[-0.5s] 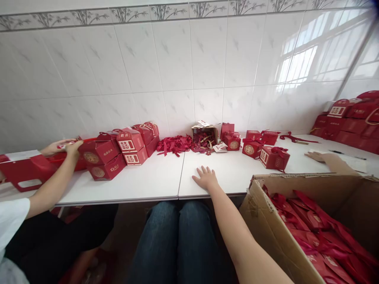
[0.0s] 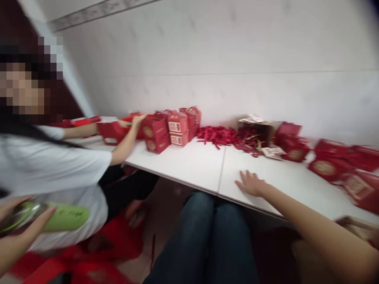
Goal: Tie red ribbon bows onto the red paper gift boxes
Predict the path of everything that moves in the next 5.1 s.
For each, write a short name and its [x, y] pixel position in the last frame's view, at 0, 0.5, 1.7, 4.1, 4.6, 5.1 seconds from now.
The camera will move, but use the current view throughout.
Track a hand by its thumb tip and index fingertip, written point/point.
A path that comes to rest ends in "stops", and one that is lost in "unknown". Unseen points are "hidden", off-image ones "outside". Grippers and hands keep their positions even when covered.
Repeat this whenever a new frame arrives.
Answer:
green thermos bottle: hidden [113, 207] [242, 169] hidden [227, 171] [224, 169]
steel thermos lid with green ring: hidden [86, 194] [247, 161] hidden [240, 166] [239, 164]
right hand: [234, 180]/[239, 171] [223, 191]/[224, 169] [244, 172]/[245, 149] unknown

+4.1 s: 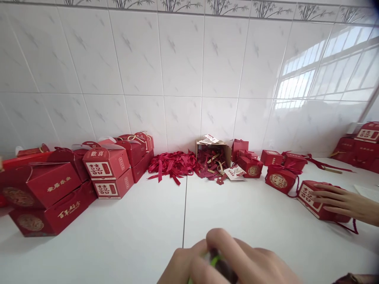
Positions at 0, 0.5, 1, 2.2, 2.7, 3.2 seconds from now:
green thermos bottle: hidden [194, 271] outside hidden outside outside
steel thermos lid with green ring: hidden [215, 259] [212, 266] [207, 265] [214, 265] [218, 220]

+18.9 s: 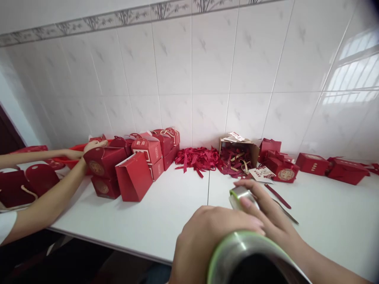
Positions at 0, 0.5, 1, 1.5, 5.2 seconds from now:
green thermos bottle: [252, 264] [215, 265] [218, 253] [215, 243] hidden
steel thermos lid with green ring: [243, 199] [239, 251] [242, 249] [238, 232] hidden
left hand: [254, 248]/[253, 238] outside/[239, 247] [237, 272]/[232, 231] [235, 257]/[229, 223] [93, 145]/[90, 144]
right hand: [241, 197]/[234, 188] outside/[218, 218] [244, 269]/[227, 244] [243, 263]/[218, 236] [224, 255]/[223, 253]

